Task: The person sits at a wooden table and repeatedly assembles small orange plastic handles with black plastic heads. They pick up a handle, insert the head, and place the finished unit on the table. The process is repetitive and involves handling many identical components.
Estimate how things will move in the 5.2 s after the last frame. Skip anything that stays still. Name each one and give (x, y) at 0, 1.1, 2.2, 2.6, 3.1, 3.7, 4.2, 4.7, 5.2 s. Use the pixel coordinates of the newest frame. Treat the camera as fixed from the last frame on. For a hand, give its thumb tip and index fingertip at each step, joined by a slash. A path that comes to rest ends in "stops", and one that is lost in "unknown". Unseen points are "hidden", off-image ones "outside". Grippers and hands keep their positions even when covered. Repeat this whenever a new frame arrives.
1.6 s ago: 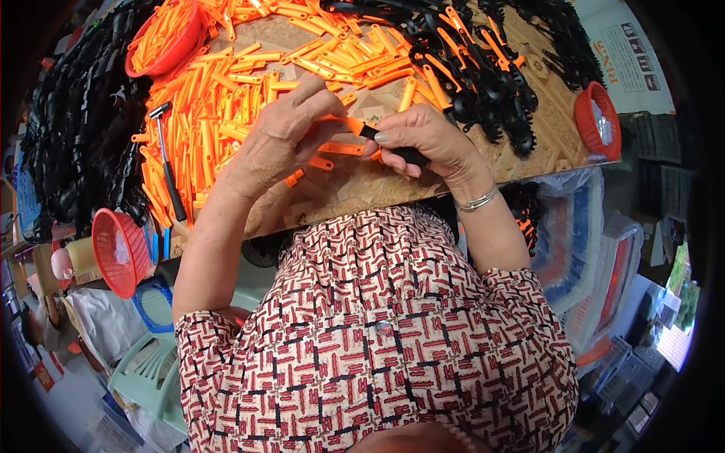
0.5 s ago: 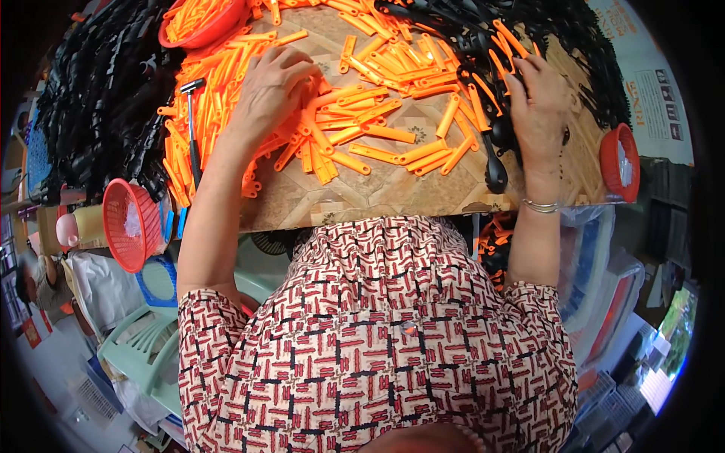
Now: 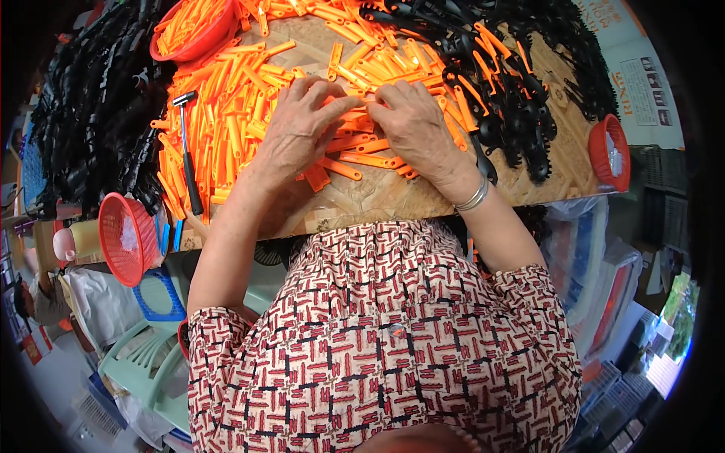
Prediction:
black plastic spoon head: hidden (417, 9) (391, 60) (396, 62) (545, 60) hidden hidden hidden hidden
black pasta server head: hidden (385, 38) (385, 38) (385, 38) (385, 38) (385, 38) (385, 38) (379, 46) (404, 41)
left hand: (336, 128)/(358, 101) (351, 101)/(360, 96) (345, 94)/(339, 87) (353, 92)/(340, 91) (383, 138)/(391, 112) (305, 86)/(302, 61) (337, 134)/(342, 116) (353, 113)/(357, 91) (303, 86)/(311, 66)
right hand: (379, 119)/(379, 116) outside (398, 43)/(390, 36) (402, 50)/(395, 33) (526, 54)/(536, 37) (459, 73)/(467, 47) (455, 86)/(445, 74) (440, 74)/(433, 61) (439, 51)/(437, 37)

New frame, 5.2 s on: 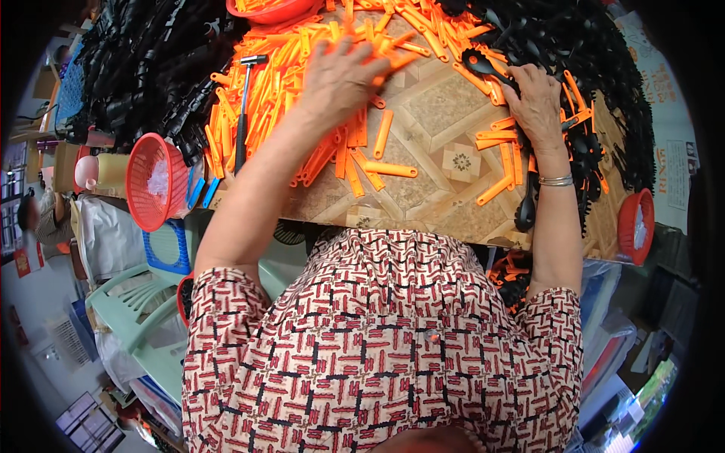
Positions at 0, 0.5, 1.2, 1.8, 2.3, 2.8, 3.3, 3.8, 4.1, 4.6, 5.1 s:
black pasta server head: (487, 68) (493, 67) (463, 140) (498, 195) (496, 161) (494, 167) (447, 190) (456, 178) (460, 185) (466, 188) (479, 188)
orange plastic handle: hidden hidden hidden hidden hidden hidden hidden (422, 163) (429, 172) (437, 178) (441, 173)
left hand: (374, 80)/(386, 63) (309, 15)/outside (443, 76)/(444, 37) (425, 108)/(434, 88) (413, 171)/(431, 150) (370, 109)/(373, 98) (409, 107)/(422, 100) (406, 167)/(425, 155) (409, 174)/(435, 163) (419, 180)/(437, 166) (426, 167)/(440, 137)
right hand: (509, 84)/(510, 70) (520, 81)/(517, 69) (479, 155)/(480, 146) (486, 168)/(478, 153) (477, 168)/(490, 135) (472, 167)/(483, 154) (430, 194)/(428, 181) (440, 184)/(439, 176) (439, 190)/(440, 181) (440, 194)/(443, 187) (455, 187)/(458, 179)

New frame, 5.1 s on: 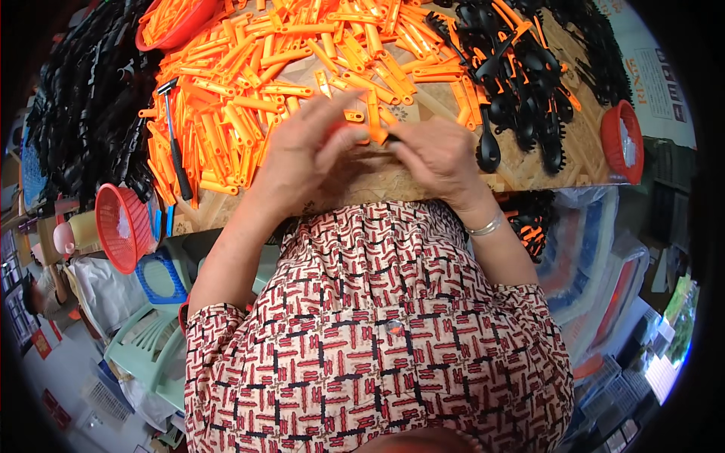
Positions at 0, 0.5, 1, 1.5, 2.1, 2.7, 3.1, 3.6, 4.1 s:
left hand: (354, 132)/(360, 97) (360, 173)/(382, 154) (334, 164)/(334, 129) (317, 121)/(304, 84) (297, 104)/(280, 81) (335, 148)/(332, 119) (292, 102)/(284, 76) (229, 53)/(223, 41) (277, 45)/(260, 46)
right hand: (394, 143)/(394, 134) (463, 75)/(468, 54) (350, 135)/(337, 115) (310, 40)/(302, 17) (220, 50)/(225, 43) (363, 40)/(357, 41) (360, 51)/(360, 50) (351, 55)/(353, 53) (359, 52)/(358, 49)

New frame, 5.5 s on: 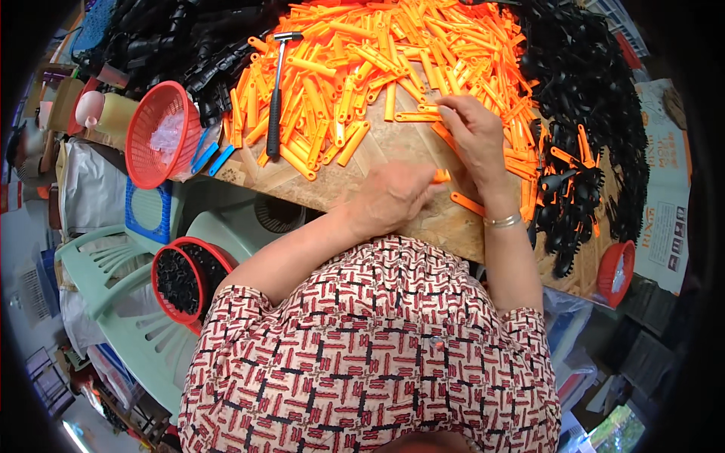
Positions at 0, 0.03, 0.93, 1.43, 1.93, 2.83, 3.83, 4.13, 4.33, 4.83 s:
bunch of orange handles: (439, 177) (441, 181) (402, 141) (405, 127) (422, 124) (411, 130) (443, 154) (447, 154) (453, 159) (462, 171)
left hand: (436, 186)/(428, 175) (435, 194)/(426, 183) (417, 144)/(410, 130) (415, 135)/(413, 110) (431, 132)/(427, 120) (425, 126)/(436, 127) (457, 173)/(456, 171) (460, 174)/(457, 171) (462, 177)/(461, 165) (465, 186)/(463, 171)
right hand: (442, 108)/(439, 103) (438, 104)/(435, 98) (402, 59)/(393, 59) (369, 80)/(365, 65) (348, 45)/(351, 42) (420, 104)/(418, 96) (420, 35)/(414, 40) (407, 51)/(400, 39) (408, 110)/(393, 69) (366, 33)/(343, 12)

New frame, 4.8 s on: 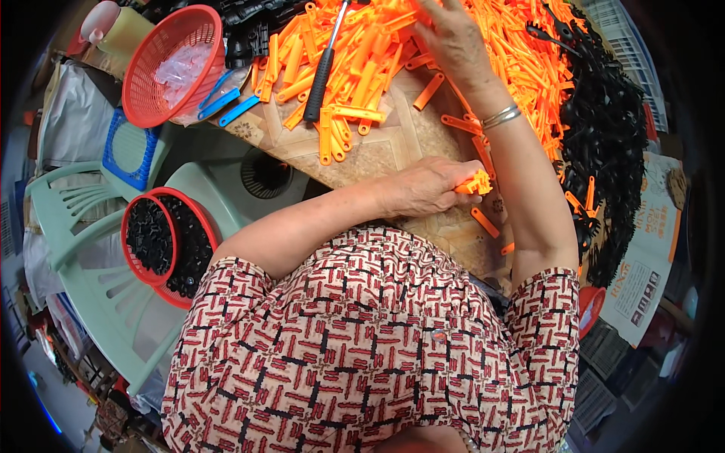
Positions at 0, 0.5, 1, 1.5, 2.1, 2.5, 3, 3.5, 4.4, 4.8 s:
bunch of orange handles: (475, 183) (471, 225) (477, 232) (468, 212) (419, 127) (411, 103) (415, 109) (413, 106) (416, 103) (410, 104)
black plastic utensil head: hidden hidden hidden hidden hidden hidden hidden hidden (477, 76) (481, 97)
left hand: (474, 199)/(475, 184) (464, 222)/(476, 216) (464, 227)/(478, 219) (454, 210)/(478, 204) (423, 142)/(426, 137) (423, 108)/(426, 111) (428, 119)/(429, 117) (427, 118)/(429, 115) (431, 112)/(431, 117) (425, 117)/(424, 118)
right hand: (423, 23)/outside (375, 143)/(339, 136) (398, 118)/(373, 103) (439, 52)/(434, 36) (486, 153)/(489, 148) (577, 111)/(579, 109) (566, 71)/(578, 78) (540, 56)/(543, 46) (478, 90)/(488, 96) (488, 117)/(504, 105)

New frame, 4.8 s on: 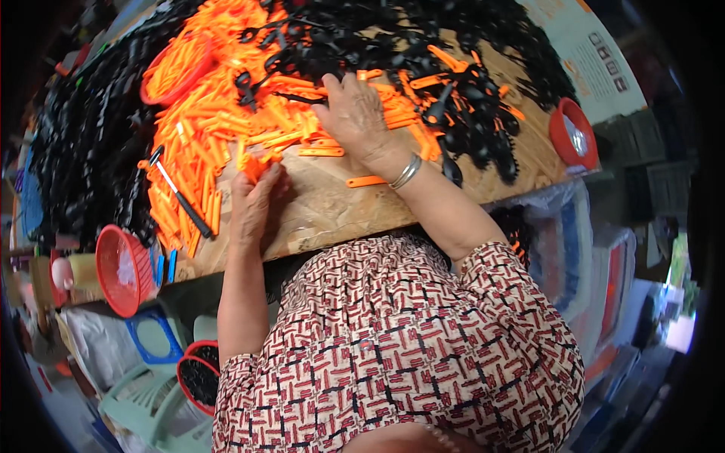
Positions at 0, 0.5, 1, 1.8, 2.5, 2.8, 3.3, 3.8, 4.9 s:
bunch of orange handles: (258, 165) (250, 170) (251, 172) (256, 180) (281, 198) (286, 202) (294, 206) (305, 227) (260, 190)
black plastic utensil head: (306, 100) (316, 123) (314, 124) (332, 147) (320, 178) (317, 188) (326, 194) (332, 208) hidden
orange plastic handle: hidden hidden (276, 163) (287, 164) (300, 181) (301, 188) (310, 196) (315, 207) hidden
black pasta server head: hidden hidden hidden (316, 129) (316, 129) (316, 129) (316, 129) (316, 129) (313, 152)
left hand: (274, 163)/(279, 162) (267, 165)/(267, 160) (270, 169)/(271, 164) (274, 173)/(271, 160) (277, 199)/(286, 172) (280, 203)/(289, 179) (290, 210)/(296, 189) (300, 221)/(304, 201) (288, 186)/(293, 178)
right hand: (326, 106)/(327, 84) (322, 108)/(320, 95) (321, 97)/(325, 91) (321, 142)/(317, 147) (322, 180)/(324, 184) (320, 193)/(328, 198) (332, 202)/(335, 200) (336, 212)/(340, 216) (325, 133)/(318, 132)

